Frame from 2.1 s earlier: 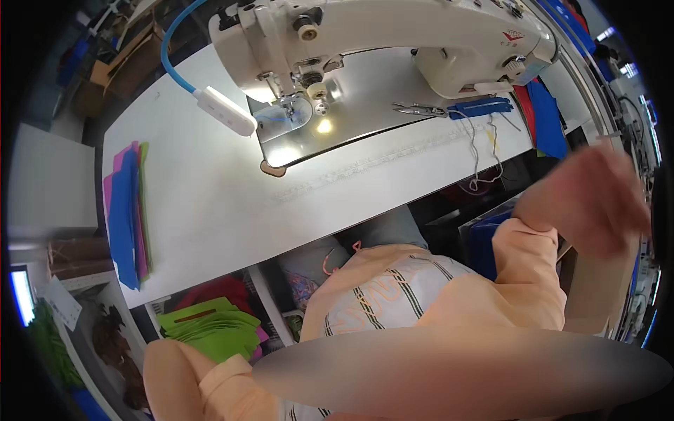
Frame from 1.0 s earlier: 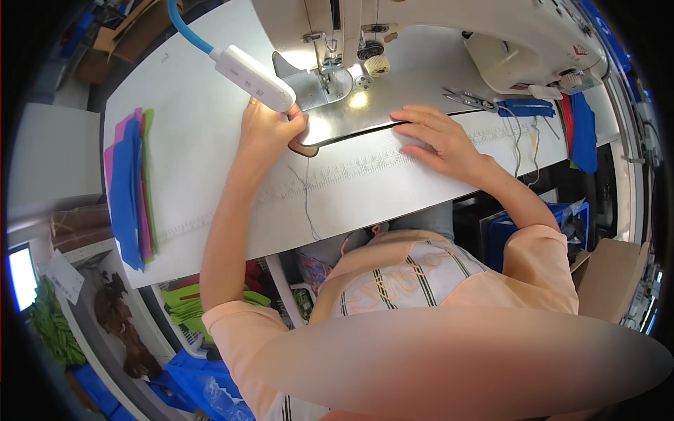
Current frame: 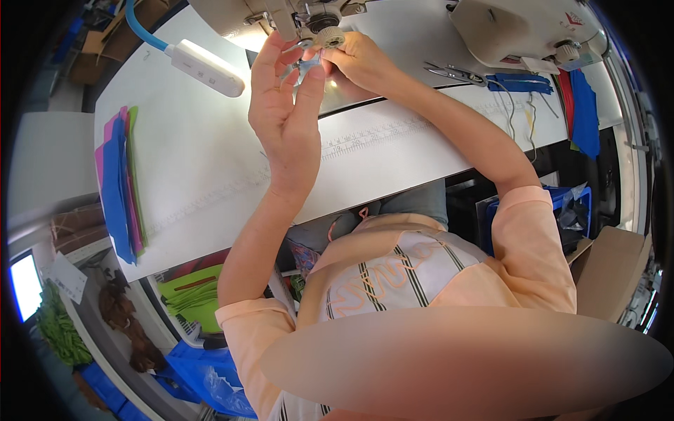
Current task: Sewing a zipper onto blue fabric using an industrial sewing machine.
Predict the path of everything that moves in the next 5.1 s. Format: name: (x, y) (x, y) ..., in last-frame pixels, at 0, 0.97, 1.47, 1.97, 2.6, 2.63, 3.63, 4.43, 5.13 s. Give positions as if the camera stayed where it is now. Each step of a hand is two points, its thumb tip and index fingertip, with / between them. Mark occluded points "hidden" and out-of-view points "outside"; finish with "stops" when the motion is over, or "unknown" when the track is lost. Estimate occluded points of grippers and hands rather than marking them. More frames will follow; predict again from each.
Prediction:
blue fabric panel with slot: (116, 189) (116, 189) (116, 189) (116, 189) (116, 177) (118, 178) (81, 223) (243, 187) (251, 166)
yellow sticker label: hidden hidden hidden hidden hidden hidden hidden (298, 238) (303, 191)
loose piece of blue thread: (263, 155) (273, 171) (302, 188) hidden hidden hidden hidden hidden hidden
left hand: (321, 72)/(286, 28) (325, 214)/(334, 186) (349, 242)/(363, 219) (342, 252)/(350, 238) (112, 190)/(113, 190) (114, 188)/(115, 188) (72, 220)/(80, 217) (204, 134)/(192, 133) (245, 126)/(233, 99)
right hand: (325, 53)/(307, 60) (297, 51)/(304, 42) (301, 54)/(310, 46) (344, 34)/(345, 30) (382, 23)/(383, 15) (378, 24)/(379, 17) (385, 25)/(382, 19) (473, 88)/(464, 72) (322, 198)/(314, 191)

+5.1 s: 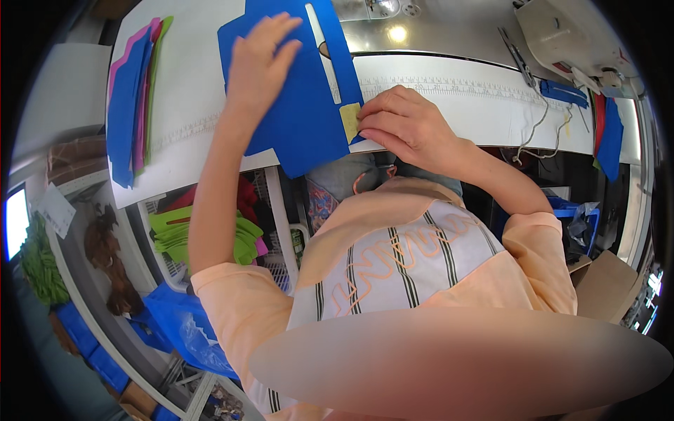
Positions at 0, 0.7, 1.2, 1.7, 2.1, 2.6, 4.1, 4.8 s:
yellow sticker label: (351, 121) (354, 121) (356, 124) (388, 166) (555, 147) (569, 137) hidden hidden
left hand: (296, 46)/(290, 18) (335, 85)/(324, 40) (333, 81)/(324, 38) (338, 82)/(321, 38) (323, 86)/(312, 44) (316, 81)/(305, 44) (314, 82)/(304, 45) unknown
right hand: (368, 133)/(363, 123) (361, 119)/(358, 105) (352, 108)/(350, 99) (416, 161)/(415, 153) (560, 154)/(558, 155) (571, 133)/(570, 129) (562, 133)/(564, 127) (562, 130)/(565, 130)

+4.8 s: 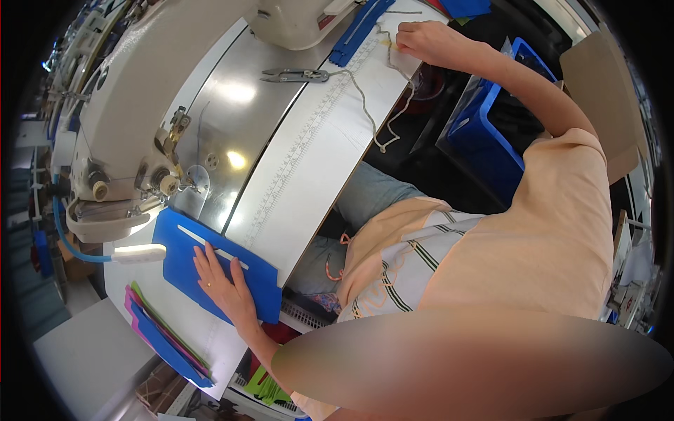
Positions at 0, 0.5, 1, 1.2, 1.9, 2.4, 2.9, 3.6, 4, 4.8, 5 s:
yellow sticker label: hidden hidden hidden hidden hidden hidden (442, 43) (434, 40) (460, 39) hidden hidden
right hand: (405, 49)/(407, 44) (402, 37)/(403, 34) (406, 45)/(402, 40) (408, 47)/(400, 41) (408, 46)/(408, 39) (403, 43)/(400, 37) outside (442, 45)/(438, 33) (464, 35)/(450, 27) (437, 49)/(433, 52) (417, 44)/(416, 36)

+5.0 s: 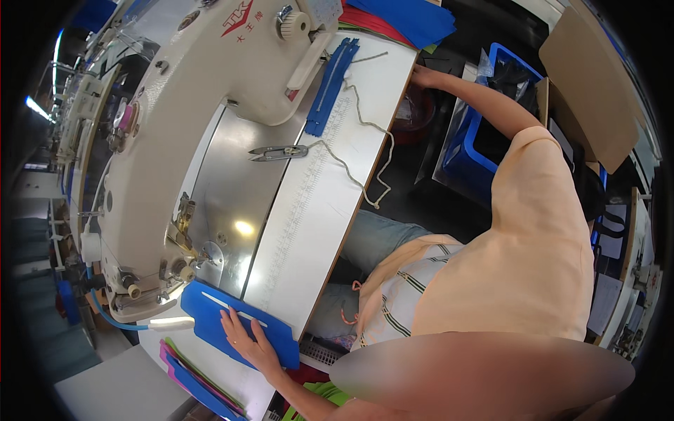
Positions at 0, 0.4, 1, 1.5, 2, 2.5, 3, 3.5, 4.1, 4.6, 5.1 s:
blue fabric panel with slot: (238, 325) (234, 331) (228, 323) (233, 337) (229, 337) (219, 342) (226, 353) (228, 341) stops
rectangular blue fabric strip: (411, 18) (411, 18) (411, 18) (411, 18) (411, 18) (398, 10) (385, 16) (266, 295) (273, 304) (277, 284) (290, 290)
metal thread snips with cord: (279, 153) (279, 153) (279, 153) (282, 151) (333, 156) (393, 56) stops
left hand: (250, 318)/(228, 306) (278, 328)/(249, 318) (271, 363)/(259, 341) (286, 363)/(268, 349) (286, 356)/(265, 346) (267, 372)/(253, 356) (278, 350)/(254, 344) (290, 320)/(277, 306) (281, 318)/(274, 311) (309, 325)/(293, 315) (303, 317)/(276, 314)
right hand: (402, 75)/(400, 65) (400, 104)/(384, 95) (415, 77)/(405, 64) (313, 157)/(303, 142) (351, 149)/(351, 144) (405, 12)/(410, 10) (397, 8)/(396, 9) (319, 264)/(291, 258) (310, 240)/(306, 238) (326, 312)/(284, 301) (356, 255)/(344, 259)

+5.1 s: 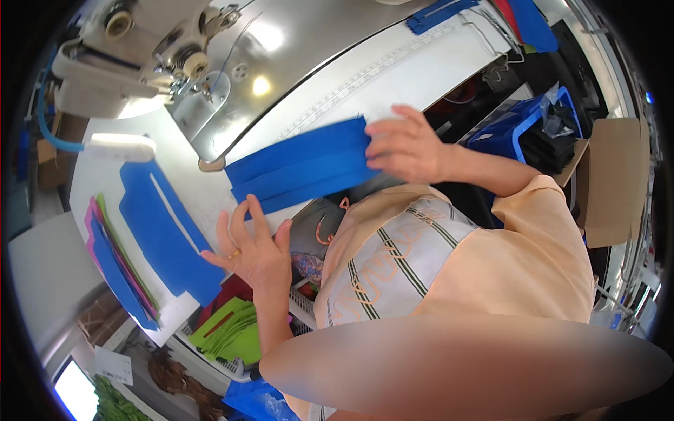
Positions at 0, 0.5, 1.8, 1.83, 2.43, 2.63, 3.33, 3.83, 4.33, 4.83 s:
rectangular blue fabric strip: (303, 164) (291, 166) (256, 156) (256, 150) (240, 137) (239, 137) (237, 136) (239, 137) (249, 143) (249, 149)
blue zipper with metal teeth: hidden (444, 15) (281, 160) (280, 155) (263, 157) (263, 157) (265, 155) (264, 153) (268, 155) (270, 152)
left hand: (283, 214)/(251, 198) (252, 171)/(235, 147) (255, 147)/(248, 128) (253, 141)/(247, 123) (242, 146)/(240, 130) (241, 144)/(239, 129) (244, 141)/(243, 124) (242, 139)/(240, 122) (241, 130)/(238, 118) (229, 127)/(235, 114)
right hand: (383, 164)/(373, 160) (449, 16)/(445, 9) (279, 132)/(266, 115) (276, 122)/(262, 106) (270, 116)/(251, 104) (271, 111)/(248, 104) (269, 111)/(246, 105) (273, 111)/(246, 106) (253, 107)/(237, 100) (288, 167)/(259, 158)

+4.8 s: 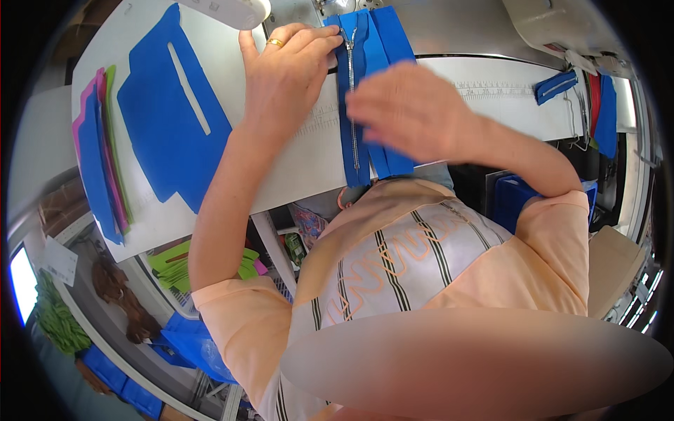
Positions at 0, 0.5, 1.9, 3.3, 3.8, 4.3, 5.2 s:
blue fabric panel with slot: (172, 111) (172, 111) (172, 111) (281, 149) (306, 115) (312, 103) (321, 125)
rectangular blue fabric strip: (377, 93) (387, 90) (395, 104) (449, 100) stops
blue zipper with metal teeth: (353, 100) (366, 92) (374, 110) (433, 101) (430, 100) stops
left hand: (321, 51)/(336, 40) (310, 46)/(334, 35) (361, 111)/(350, 53) (309, 238)/(318, 226) (347, 198)/(358, 170) (344, 187)/(361, 156) (377, 26)/outside
right hand: (374, 127)/(355, 103) (401, 175)/(390, 160) (377, 95)/(370, 66) (439, 83)/(436, 59) stops

